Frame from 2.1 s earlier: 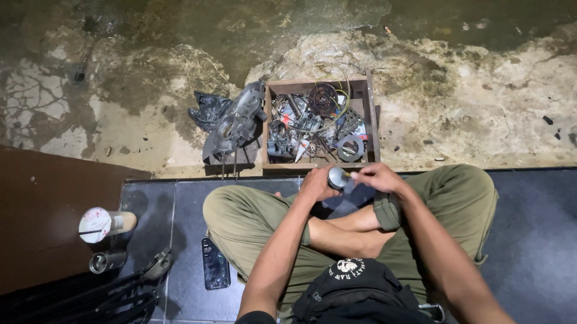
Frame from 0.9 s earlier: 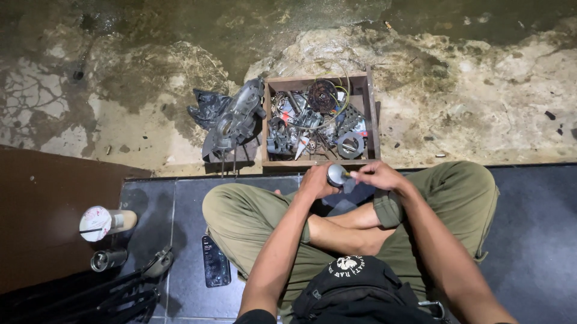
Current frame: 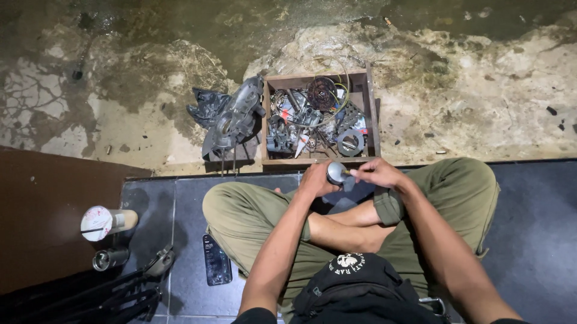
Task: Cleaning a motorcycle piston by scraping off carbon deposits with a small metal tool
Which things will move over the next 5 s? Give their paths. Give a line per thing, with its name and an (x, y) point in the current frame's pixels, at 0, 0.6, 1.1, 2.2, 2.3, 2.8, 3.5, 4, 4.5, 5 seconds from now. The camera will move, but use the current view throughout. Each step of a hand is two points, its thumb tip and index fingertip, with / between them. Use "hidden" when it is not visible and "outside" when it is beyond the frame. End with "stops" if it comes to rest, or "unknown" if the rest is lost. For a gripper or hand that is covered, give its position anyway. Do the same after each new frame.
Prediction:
small yellow-handled metal scraping tool: (348, 173) (349, 165) (348, 165) (348, 170) (349, 167) (349, 166) stops
left hand: (340, 189)/(335, 166) (339, 189)/(335, 165) (340, 188)/(335, 164) (341, 188)/(335, 164) (342, 187)/(335, 164) (344, 185)/(334, 167) (347, 177)/(328, 168) stops

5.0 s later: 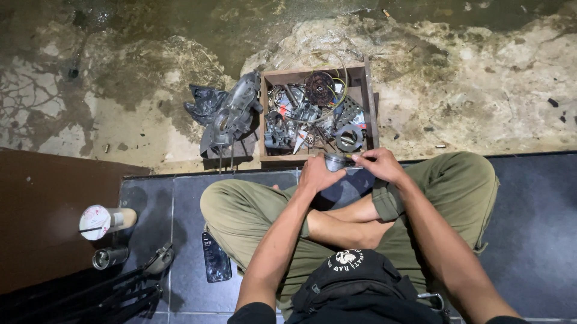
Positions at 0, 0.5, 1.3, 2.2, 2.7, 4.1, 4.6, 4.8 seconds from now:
left hand: (348, 171)/(327, 164) (346, 168)/(326, 163) (347, 166)/(333, 166) (348, 167)/(335, 165) (347, 168)/(335, 167) (341, 171)/(330, 151) (341, 179)/(333, 152) (341, 181)/(336, 152)

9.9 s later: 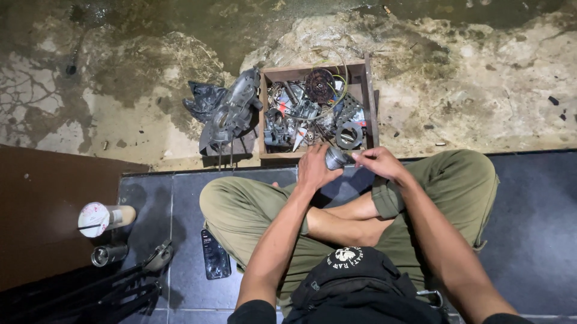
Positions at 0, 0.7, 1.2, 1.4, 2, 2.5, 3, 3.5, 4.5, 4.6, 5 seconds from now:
left hand: (343, 172)/(328, 149) (342, 173)/(328, 149) (341, 173)/(329, 147) (338, 172)/(329, 145) (341, 174)/(337, 148) (345, 185)/(345, 156) (351, 169)/(339, 148) (323, 138)/(339, 151) (327, 136)/(340, 153) stops
right hand: (353, 156)/(353, 164) (354, 156)/(354, 163) (353, 156)/(354, 163) (355, 153)/(354, 160) (354, 154)/(354, 161) (352, 161)/(355, 166) (359, 145)/(361, 157) (351, 159)/(350, 166) (352, 165)/(354, 174) (358, 156)/(356, 167) (355, 160)/(357, 173)

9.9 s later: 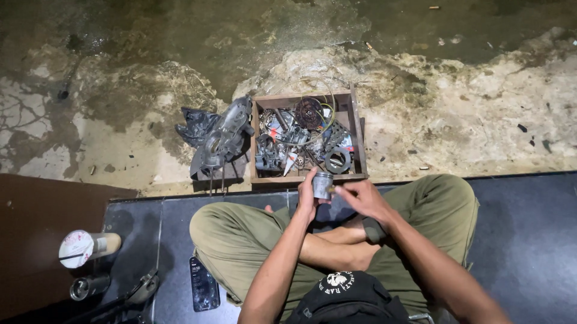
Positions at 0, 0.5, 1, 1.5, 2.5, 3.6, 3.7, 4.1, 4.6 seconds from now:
small yellow-handled metal scraping tool: (333, 190) (333, 190) (333, 189) (333, 189) (335, 187) (339, 181) (334, 189) (338, 179) (337, 182)
right hand: (337, 190)/(347, 201) (338, 189)/(348, 201) (339, 192)/(349, 204) (339, 190)/(350, 202) (341, 188)/(345, 199) (341, 181)/(342, 189) (339, 189)/(340, 197) (343, 180)/(343, 188) (341, 181)/(342, 190)

